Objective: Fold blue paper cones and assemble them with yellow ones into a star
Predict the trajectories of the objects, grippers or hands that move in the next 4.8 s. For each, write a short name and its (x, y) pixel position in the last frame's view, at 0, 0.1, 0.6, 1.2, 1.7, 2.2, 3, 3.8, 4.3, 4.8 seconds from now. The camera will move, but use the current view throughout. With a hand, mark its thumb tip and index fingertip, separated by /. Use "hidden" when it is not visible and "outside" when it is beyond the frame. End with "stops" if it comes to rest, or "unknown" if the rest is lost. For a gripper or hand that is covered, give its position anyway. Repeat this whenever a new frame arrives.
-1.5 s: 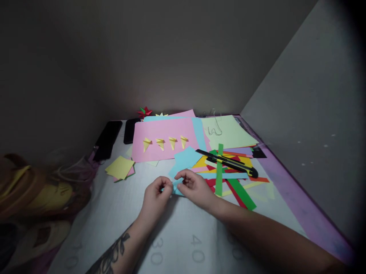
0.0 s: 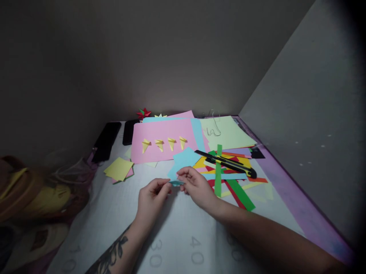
blue folded paper cone: (176, 183) (176, 182) (176, 186) (177, 190) (179, 193) (177, 187) (177, 184) (178, 187) stops
left hand: (170, 184)/(171, 183) (171, 185)/(172, 183) (174, 189)/(175, 185) (176, 190)/(177, 188) (175, 192)/(177, 191) (171, 187)/(173, 187) (173, 189)/(174, 188) (175, 187)/(176, 187) stops
right hand: (178, 177)/(178, 175) (178, 179)/(177, 177) (180, 183)/(176, 185) (179, 186)/(178, 190) (180, 189)/(180, 195) (182, 187)/(180, 190) (182, 186)/(177, 187) (182, 187)/(178, 187) (182, 186)/(178, 187) (183, 186)/(181, 186)

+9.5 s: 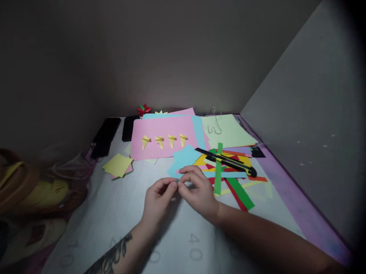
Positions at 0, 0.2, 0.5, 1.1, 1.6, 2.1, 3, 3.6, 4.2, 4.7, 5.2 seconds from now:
blue folded paper cone: (178, 181) (177, 181) (177, 182) (180, 183) (172, 177) (175, 186) (172, 192) (153, 153) stops
blue paper square: (186, 156) (186, 156) (186, 156) (186, 156) (186, 156) (186, 156) (186, 156) (186, 156) (186, 156) (186, 154) (179, 177)
left hand: (176, 183)/(177, 183) (175, 182)/(177, 184) (175, 182)/(176, 180) (175, 182)/(175, 186) (166, 174)/(166, 182) (172, 183)/(175, 184) (164, 186)/(167, 192) (125, 164)/(128, 168) (144, 169)/(146, 173) (159, 182)/(162, 184) (165, 180)/(162, 169)
right hand: (182, 181)/(182, 185) (181, 181)/(183, 183) (181, 181)/(183, 179) (179, 184)/(178, 177) (180, 179)/(181, 172) (177, 181)/(176, 175) (173, 186)/(174, 192) (156, 150)/(151, 149) (173, 158)/(166, 148) (192, 158)/(187, 157) (181, 177)/(182, 171)

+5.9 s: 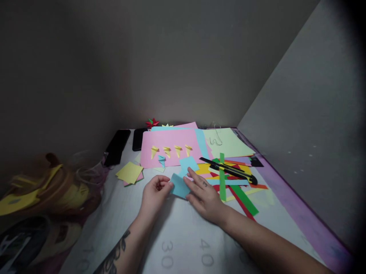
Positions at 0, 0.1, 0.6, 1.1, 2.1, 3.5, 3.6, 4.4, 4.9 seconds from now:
blue paper square: (181, 186) (181, 185) (179, 184) (179, 182) (182, 181) (176, 190) (177, 196) (182, 189) (185, 190)
left hand: (173, 183)/(170, 182) (173, 183)/(170, 182) (170, 182)/(168, 180) (170, 182)/(169, 180) (170, 185)/(172, 184) (175, 185)/(170, 176) (175, 188)/(172, 180) (181, 192)/(179, 191) (183, 191)/(179, 196)
right hand: (189, 195)/(183, 179) (188, 197)/(181, 183) (189, 195)/(184, 179) (189, 195)/(185, 178) (189, 198)/(187, 180) (191, 193)/(181, 196) (190, 197)/(182, 201) (190, 188)/(194, 191) (192, 185)/(196, 189)

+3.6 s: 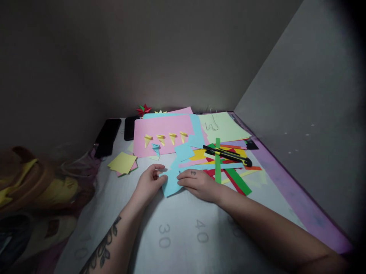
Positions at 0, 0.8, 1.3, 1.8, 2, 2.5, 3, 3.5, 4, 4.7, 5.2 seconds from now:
blue paper square: (172, 183) (177, 175) (180, 176) (181, 178) (181, 178) (181, 178) (181, 179) (181, 179) (178, 178) (179, 173) (180, 172)
left hand: (168, 176)/(166, 168) (175, 179)/(173, 178) (177, 179)/(173, 183) (176, 179)/(172, 186) (176, 180)/(172, 187) (176, 180)/(172, 186) (176, 178)/(168, 181) (176, 179)/(169, 180) (176, 180)/(171, 175) (176, 179)/(171, 177) (178, 181)/(174, 176)
right hand: (185, 183)/(177, 187) (184, 174)/(188, 177) (185, 172)/(190, 175) (185, 173)/(190, 175) (185, 172)/(190, 175) (185, 173)/(188, 168) (185, 173)/(187, 168) (183, 177)/(178, 175) (184, 173)/(183, 176) (180, 179)/(184, 160) (183, 172)/(188, 161)

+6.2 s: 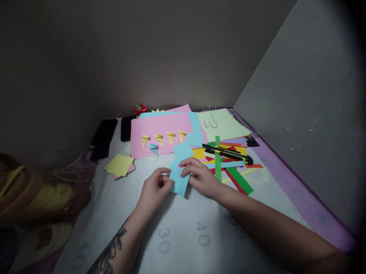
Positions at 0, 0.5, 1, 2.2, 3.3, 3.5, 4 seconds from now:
blue paper square: (180, 180) (174, 183) (174, 179) (173, 179) (170, 180) stops
left hand: (174, 180)/(171, 174) (166, 183)/(173, 180) (170, 193)/(177, 194) (170, 196)/(176, 194) (163, 189)/(172, 187) (165, 190)/(169, 191) (166, 183)/(165, 190)
right hand: (191, 175)/(181, 178) (182, 183)/(177, 186) (180, 179)/(181, 184) (179, 176)/(179, 180) (183, 184)/(173, 186) (181, 187)/(169, 188) (180, 192)/(174, 192)

